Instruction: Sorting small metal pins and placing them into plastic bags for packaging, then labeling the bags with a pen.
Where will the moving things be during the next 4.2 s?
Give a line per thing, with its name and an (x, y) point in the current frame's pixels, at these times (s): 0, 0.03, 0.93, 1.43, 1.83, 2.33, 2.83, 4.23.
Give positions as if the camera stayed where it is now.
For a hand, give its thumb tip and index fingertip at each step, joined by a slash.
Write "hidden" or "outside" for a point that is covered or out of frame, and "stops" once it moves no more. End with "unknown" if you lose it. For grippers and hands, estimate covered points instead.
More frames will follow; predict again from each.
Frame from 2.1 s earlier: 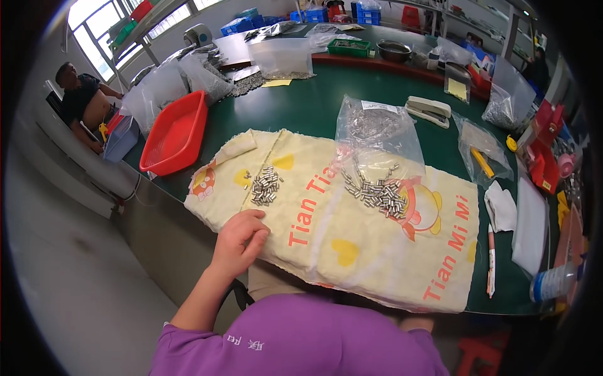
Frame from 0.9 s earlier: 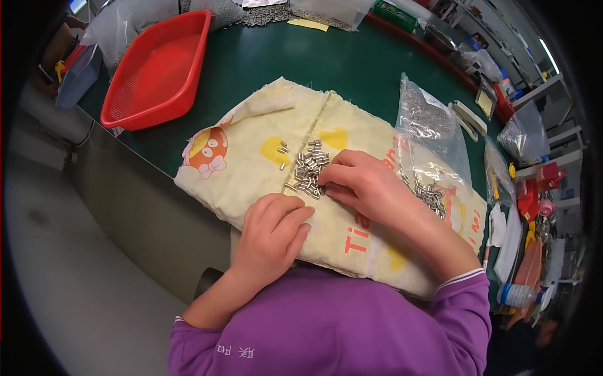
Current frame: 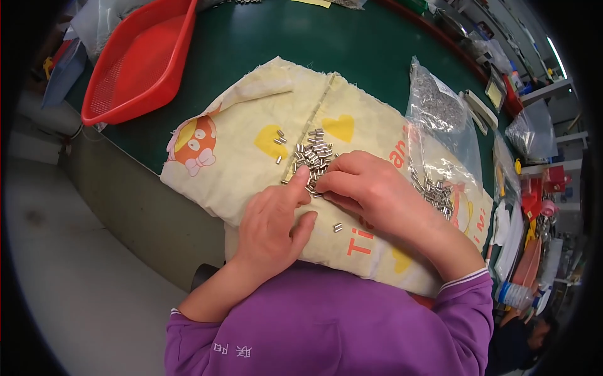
left hand: (308, 214)/(307, 167) (308, 214)/(306, 167) (305, 215)/(299, 165) (311, 223)/(336, 182) (310, 234)/(344, 199) (302, 217)/(310, 166) (307, 220)/(314, 167) (304, 225)/(301, 173)
right hand: (333, 198)/(328, 188) (333, 198)/(328, 188) (327, 208)/(324, 198) (363, 187)/(358, 181) (342, 171)/(340, 157) (347, 221)/(342, 213) (342, 212)/(339, 202) (348, 201)/(344, 189)

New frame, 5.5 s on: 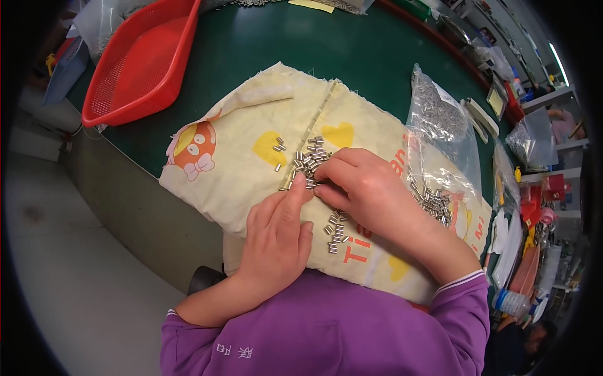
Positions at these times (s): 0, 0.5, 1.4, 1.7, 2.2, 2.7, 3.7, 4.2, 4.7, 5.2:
left hand: (301, 224)/(298, 173) (303, 222)/(300, 172) (313, 227)/(313, 174) (324, 236)/(336, 186) (325, 235)/(330, 188) (333, 245)/(346, 210) (344, 254)/(347, 207) stops
right hand: (325, 193)/(324, 181) (335, 189)/(330, 178) (341, 196)/(339, 187) (343, 175)/(340, 164) (350, 204)/(345, 193) (335, 172)/(333, 164) (348, 174)/(346, 164) (331, 169)/(329, 155) (333, 174)/(333, 164) (336, 178)/(336, 168)

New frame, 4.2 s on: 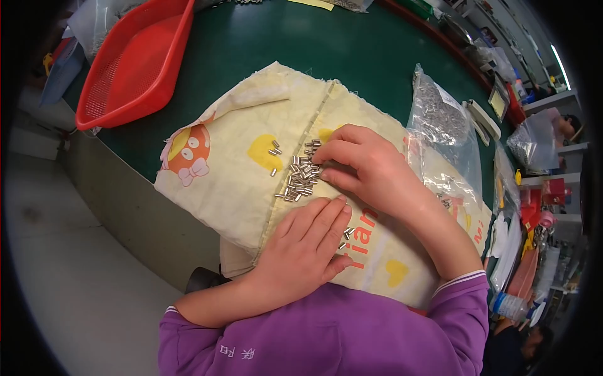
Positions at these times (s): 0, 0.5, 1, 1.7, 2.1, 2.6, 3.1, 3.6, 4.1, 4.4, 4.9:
pile of small metal pins: (301, 175) (301, 175) (301, 175) (301, 175) (301, 175) (301, 175) (301, 175) (296, 158) stops
left hand: (347, 259)/(345, 210) (344, 261)/(345, 212) (344, 260)/(345, 212) (348, 258)/(343, 209) (348, 263)/(347, 213) (348, 264)/(348, 214) (319, 247)/(332, 207) (302, 208)/(325, 161) (302, 223)/(307, 174) (315, 233)/(320, 178) (333, 243)/(339, 187)
right hand: (328, 173)/(327, 159) (330, 179)/(330, 168) (334, 183)/(333, 172) (352, 195)/(348, 183) (334, 181)/(327, 170) (331, 191)/(328, 182) (352, 197)/(355, 193) (354, 211)/(343, 201) (331, 166)/(331, 156) (349, 199)/(345, 191) (334, 161)/(334, 152)

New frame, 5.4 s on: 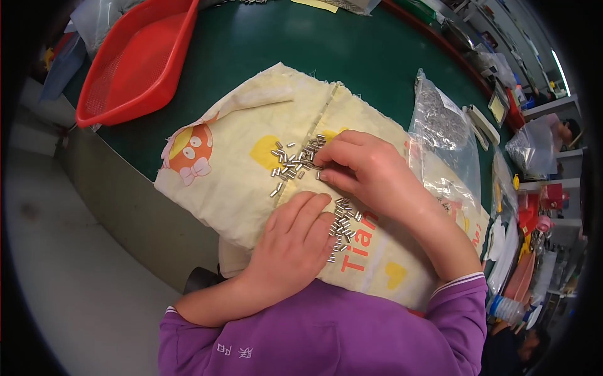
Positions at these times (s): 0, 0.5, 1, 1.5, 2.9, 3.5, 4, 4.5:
left hand: (325, 239)/(330, 216) (326, 238)/(329, 215) (329, 237)/(326, 211) (335, 244)/(334, 209) (344, 245)/(340, 198) (346, 241)/(335, 191) (351, 245)/(341, 189) (357, 239)/(345, 185)
right hand: (328, 175)/(326, 164) (318, 180)/(320, 166) (342, 195)/(340, 188) (324, 162)/(325, 152) (336, 174)/(334, 161) (345, 182)/(340, 175) (328, 150)/(330, 142) (344, 158)/(345, 150)

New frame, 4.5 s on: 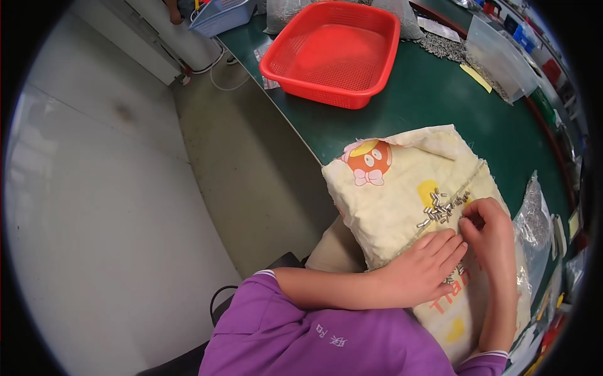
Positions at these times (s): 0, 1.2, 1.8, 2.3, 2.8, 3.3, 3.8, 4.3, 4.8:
pile of small metal pins: (440, 208) (440, 208) (440, 208) (440, 208) (440, 208) (440, 208) (440, 208) (438, 201) (437, 192)
left hand: (446, 289)/(461, 243) (441, 289)/(456, 242) (441, 292)/(455, 245) (441, 291)/(457, 245) (440, 287)/(458, 244) (439, 287)/(459, 238) (436, 269)/(459, 237) (428, 248)/(447, 226) (428, 234)/(444, 210)
right hand: (468, 222)/(471, 216) (466, 229)/(465, 224) (462, 206)/(460, 199) (465, 232)/(464, 222) (464, 237)/(463, 227) (461, 233)/(462, 226) (457, 219)/(459, 213) (455, 213)/(457, 207) (457, 221)/(459, 215)

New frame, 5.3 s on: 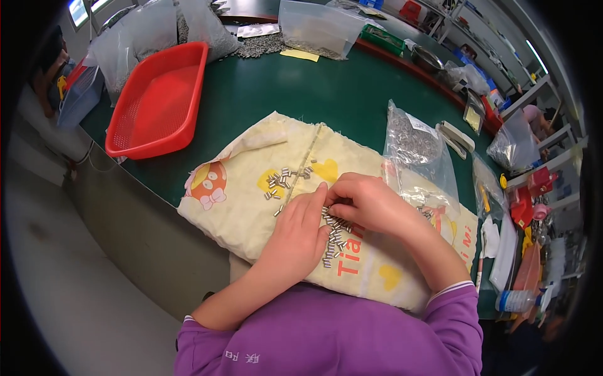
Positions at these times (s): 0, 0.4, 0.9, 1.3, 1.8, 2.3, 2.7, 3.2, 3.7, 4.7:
pile of small metal pins: (282, 181) (282, 181) (282, 181) (282, 181) (282, 181) (282, 181) (282, 181) (282, 181) (282, 181) (279, 161)
left hand: (324, 228)/(323, 186) (341, 239)/(335, 192) (344, 245)/(347, 205) unknown
right hand: (336, 211)/(333, 203) (352, 187)/(344, 179) (319, 173)/(315, 165) (317, 168)/(313, 160) (336, 182)/(332, 176) (332, 178)/(326, 170) (318, 174)/(313, 171) (317, 180)/(311, 175) (330, 179)/(330, 176) (324, 198)/(322, 197)

